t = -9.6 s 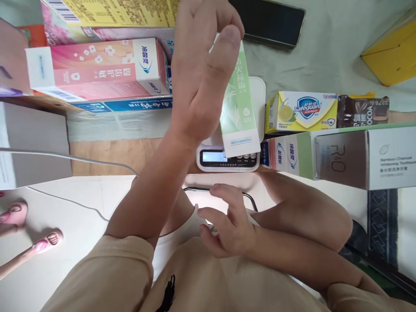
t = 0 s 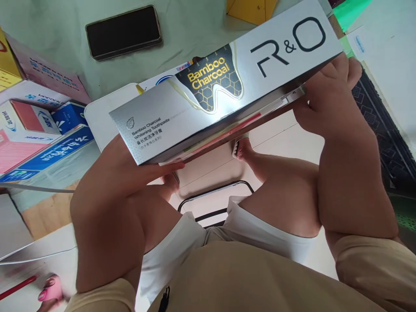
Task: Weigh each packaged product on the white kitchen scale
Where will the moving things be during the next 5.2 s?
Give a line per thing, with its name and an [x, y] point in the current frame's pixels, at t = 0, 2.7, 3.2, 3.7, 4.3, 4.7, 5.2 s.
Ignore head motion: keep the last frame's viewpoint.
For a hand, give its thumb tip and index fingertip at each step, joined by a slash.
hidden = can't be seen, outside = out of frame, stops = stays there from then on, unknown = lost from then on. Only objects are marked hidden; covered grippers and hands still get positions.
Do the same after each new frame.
pink and white toothpaste box: hidden outside outside outside [73, 138] [64, 131] [24, 148]
right hand: [299, 102]/[277, 70] [45, 180]/outside [39, 195]/outside [95, 243]/[66, 225] [148, 224]/[120, 213] [151, 226]/[123, 220] [26, 208]/outside

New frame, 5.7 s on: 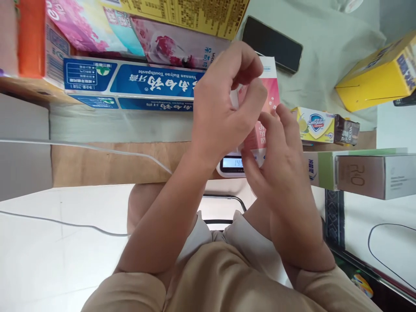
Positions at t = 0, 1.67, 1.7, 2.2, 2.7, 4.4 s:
pink and white toothpaste box: [260, 106] outside outside outside [401, 154] hidden
left hand: [252, 88]/[256, 95] outside outside [396, 195]/[390, 184] [379, 194]/[370, 158] unknown
right hand: [245, 151]/[252, 114] outside outside [407, 160]/[407, 139] [390, 159]/[405, 149] [252, 178]/[245, 140]

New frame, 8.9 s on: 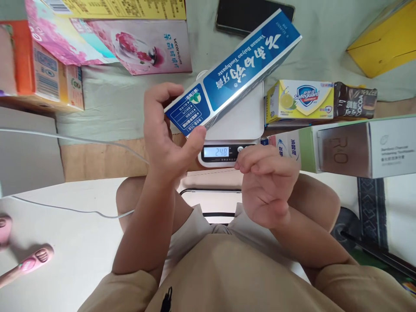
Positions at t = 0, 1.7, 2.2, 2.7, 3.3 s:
blue Yunnan Baiyao toothpaste box: [234, 76] hidden outside outside outside

